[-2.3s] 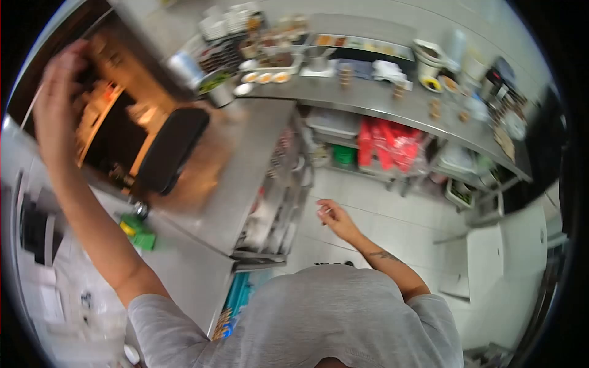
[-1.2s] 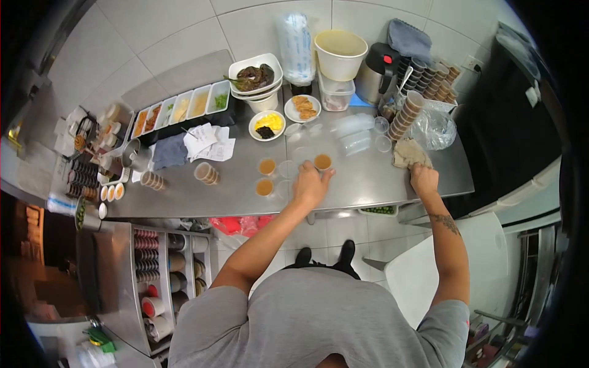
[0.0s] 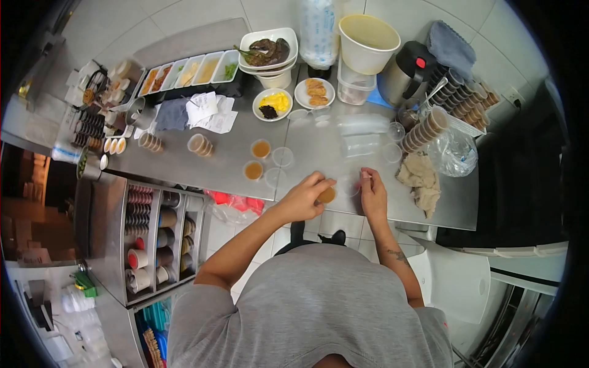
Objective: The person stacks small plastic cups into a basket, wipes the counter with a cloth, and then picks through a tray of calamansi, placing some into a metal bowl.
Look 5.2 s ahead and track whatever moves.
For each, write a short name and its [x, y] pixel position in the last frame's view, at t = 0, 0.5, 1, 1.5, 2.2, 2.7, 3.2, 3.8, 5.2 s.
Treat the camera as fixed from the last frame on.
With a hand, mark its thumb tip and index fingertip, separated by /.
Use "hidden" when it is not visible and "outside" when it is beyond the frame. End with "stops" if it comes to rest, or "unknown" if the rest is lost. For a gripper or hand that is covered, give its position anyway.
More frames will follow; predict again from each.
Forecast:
small plastic cup of orange sauce: [326, 194] [328, 188] [326, 187] [347, 179] [347, 179] [347, 179] [347, 179] [345, 181] [350, 176]
small plastic cup of orange sauce: [253, 170] [253, 170] [253, 170] [254, 171] [295, 190] [300, 189] [304, 176] [309, 152] [309, 152]
small plastic cup of orange sauce: [260, 149] [260, 149] [260, 149] [260, 149] [260, 149] [260, 149] [260, 149] [260, 149] [298, 184]
clear round plastic lid: [352, 186] [329, 187] [326, 186] [346, 178] [346, 178] [346, 178] [346, 178] [345, 179] [350, 175]
clear round plastic lid: [274, 178] [274, 178] [274, 178] [274, 178] [313, 185] [299, 185] [302, 174] [317, 149] [317, 149]
clear round plastic lid: [283, 156] [283, 156] [283, 156] [283, 156] [283, 156] [283, 156] [283, 156] [283, 156] [304, 183]
left hand: [319, 204]/[335, 183] [326, 200]/[325, 177] [329, 183]/[321, 183] [249, 183]/[246, 160] [302, 198]/[286, 182] [302, 188]/[297, 185] [303, 172]/[298, 171] [343, 183]/[337, 173] [302, 196]/[300, 172]
right hand: [364, 174]/[363, 169] [340, 182]/[339, 178] [334, 187]/[335, 181] [360, 173]/[360, 163] [315, 183]/[313, 175] [310, 182]/[308, 178] [311, 181]/[311, 167] [349, 186]/[350, 169] [311, 179]/[308, 173]

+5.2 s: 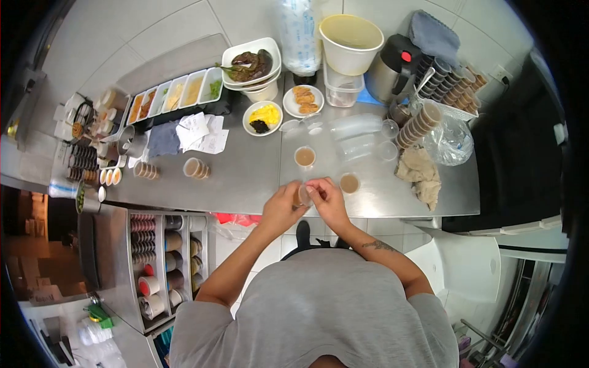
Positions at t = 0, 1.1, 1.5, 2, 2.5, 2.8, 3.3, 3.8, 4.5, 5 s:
small plastic cup of orange sauce: [349, 183] [349, 183] [339, 182] [355, 187] [409, 173] stops
small plastic cup of orange sauce: [305, 157] [305, 157] [308, 155] [362, 186] [430, 175] [430, 179] hidden hidden hidden hidden
small plastic cup of orange sauce: [299, 195] [302, 161] [310, 156] [354, 188] [406, 174] [407, 177] hidden hidden hidden hidden
clear round plastic lid: [305, 194] [303, 159] [310, 155] hidden hidden hidden hidden hidden hidden hidden
crumpled clear plastic bag: [450, 142] [450, 142] [450, 142] [450, 142] [450, 142] [484, 137] [315, 120] [284, 134] [342, 136] [342, 136]
tall stack of lidded sauce cups: hidden hidden hidden hidden [462, 86] [462, 86] [462, 86] [462, 86] [462, 83] [467, 141]
left hand: [304, 207]/[300, 184] [294, 156]/[292, 157] [311, 167]/[310, 139] [353, 198]/[362, 167] [405, 185]/[412, 160] [407, 187]/[413, 158] [341, 148]/[303, 131] [278, 144]/[251, 146] [354, 119]/[325, 112] [477, 126]/[478, 116]
right hand: [311, 189]/[308, 184] [321, 197]/[334, 168] [331, 192]/[351, 159] [348, 200]/[371, 163] [450, 168]/[468, 143] [487, 157]/[490, 159] [366, 167]/[369, 145] [468, 115]/[480, 107] [453, 91]/[468, 81] [457, 150]/[471, 134]

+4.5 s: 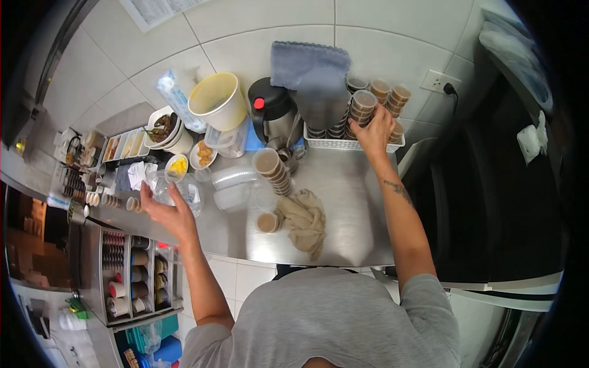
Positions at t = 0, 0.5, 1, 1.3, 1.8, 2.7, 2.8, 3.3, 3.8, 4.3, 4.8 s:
tall stack of lidded sauce cups: [362, 109] [356, 182] [364, 205] stops
small lidded sauce cup: hidden [379, 120] [379, 120] [379, 118] [386, 154] [376, 169] stops
left hand: [171, 184]/[142, 185] [338, 166]/[337, 153] [359, 132]/[360, 119] [361, 129]/[360, 117] [360, 132]/[361, 119] [358, 146]/[356, 136] [360, 137]/[360, 130] [361, 149]/[362, 140] [345, 182]/[347, 174] stops
right hand: [352, 121]/[374, 104] [346, 194]/[368, 172] [388, 187]/[389, 167] [384, 128]/[386, 120] [391, 166]/[392, 163] [383, 135]/[383, 130] [383, 136]/[383, 131] [383, 138]/[384, 132] [353, 131]/[351, 128] [354, 133]/[351, 128] [354, 137]/[356, 133]

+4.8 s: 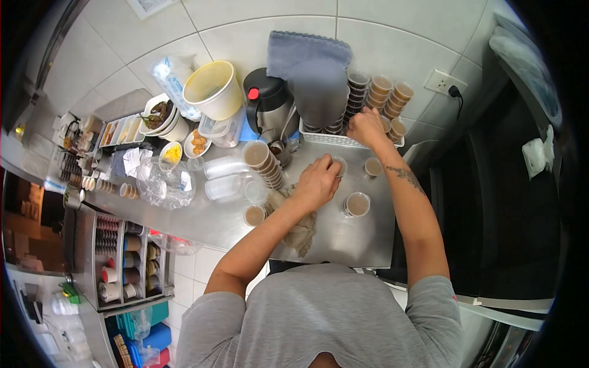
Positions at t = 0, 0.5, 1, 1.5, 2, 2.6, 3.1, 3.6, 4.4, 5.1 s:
tall stack of lidded sauce cups: [356, 205] [356, 205] [356, 205] [356, 205] [356, 205] [353, 193] [359, 190] stops
short stack of lidded sauce cups: [338, 167] [338, 167] [338, 167] [339, 166] [339, 164] [328, 158] [328, 158] [328, 158] hidden hidden
left hand: [337, 181]/[337, 170] [338, 178]/[338, 171] [339, 177]/[340, 170] [330, 176]/[337, 164] [336, 176]/[345, 147] [333, 196]/[354, 172] [262, 229]/[262, 204] [339, 186]/[350, 164] [366, 133]/[362, 111] [368, 132]/[363, 115]
right hand: [351, 133]/[354, 130] [352, 128]/[353, 123] [354, 126]/[353, 121] [363, 136]/[361, 129] [353, 170]/[346, 166] [348, 209]/[353, 189] [350, 205]/[365, 180] [384, 171]/[380, 166] [370, 147]/[362, 134] [369, 148]/[362, 136]

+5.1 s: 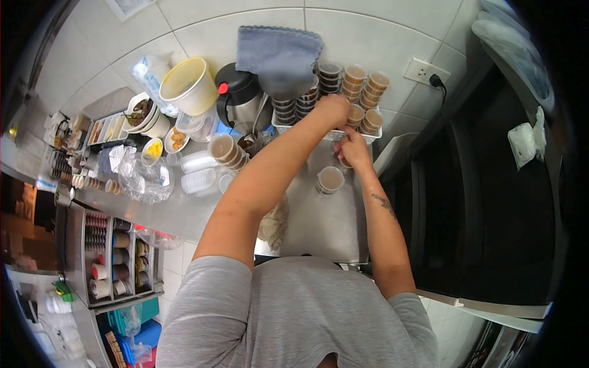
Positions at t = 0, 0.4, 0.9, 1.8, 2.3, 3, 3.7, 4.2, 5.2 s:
tall stack of lidded sauce cups: [329, 180] [329, 180] [329, 180] [329, 180] [329, 180] [329, 180] [334, 171] [339, 105] [331, 101]
left hand: [342, 123]/[337, 106] [330, 130]/[328, 126] [324, 130]/[325, 119] [332, 115]/[336, 111] [290, 139]/[296, 133] [300, 167]/[288, 134] [303, 164]/[288, 132] [308, 166]/[291, 133] [302, 173]/[289, 140]
right hand: [344, 140]/[337, 128] [343, 135]/[336, 130] [357, 124]/[356, 115] [351, 122]/[351, 111] [330, 122]/[325, 116] [350, 183]/[343, 156] [325, 184]/[339, 162] [330, 120]/[350, 98] [323, 112]/[343, 90]

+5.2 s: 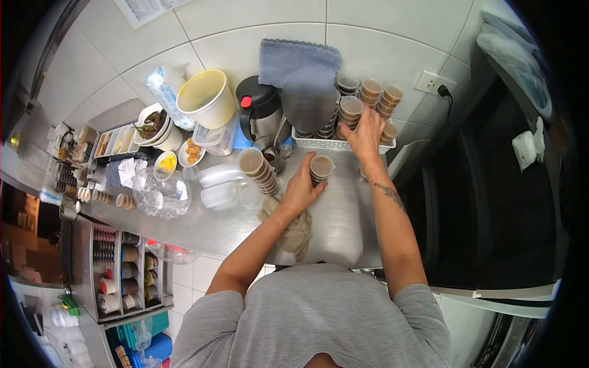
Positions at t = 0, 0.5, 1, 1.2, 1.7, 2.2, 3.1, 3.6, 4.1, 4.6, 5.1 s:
tall stack of lidded sauce cups: [350, 114] [349, 116] [349, 116] [349, 116] [349, 116] [350, 114] [382, 105] [352, 108] stops
small lidded sauce cup: [364, 172] [364, 172] [364, 172] [368, 170] [356, 175] [356, 173] [347, 118] hidden hidden hidden hidden
short stack of lidded sauce cups: [320, 170] [322, 169] [323, 168] [319, 167] [321, 170] [321, 170] [323, 169] [324, 169] [323, 169] [343, 172] [386, 116]
left hand: [325, 185]/[311, 152] [326, 186]/[313, 154] [326, 184]/[314, 153] [324, 183]/[309, 153] [311, 190]/[308, 155] [350, 196]/[356, 184] [351, 131]/[353, 125] [318, 173]/[323, 158] [325, 182]/[322, 156] [341, 185]/[343, 158] [373, 134]/[383, 101]
right hand: [342, 125]/[361, 103] [370, 137]/[365, 124] [374, 127]/[372, 118] [373, 164]/[371, 154] [358, 157]/[373, 132] [342, 129]/[362, 105] [370, 119]/[391, 97] [346, 122]/[362, 99] [362, 129]/[375, 107] [344, 193]/[348, 176] [378, 131]/[386, 113]

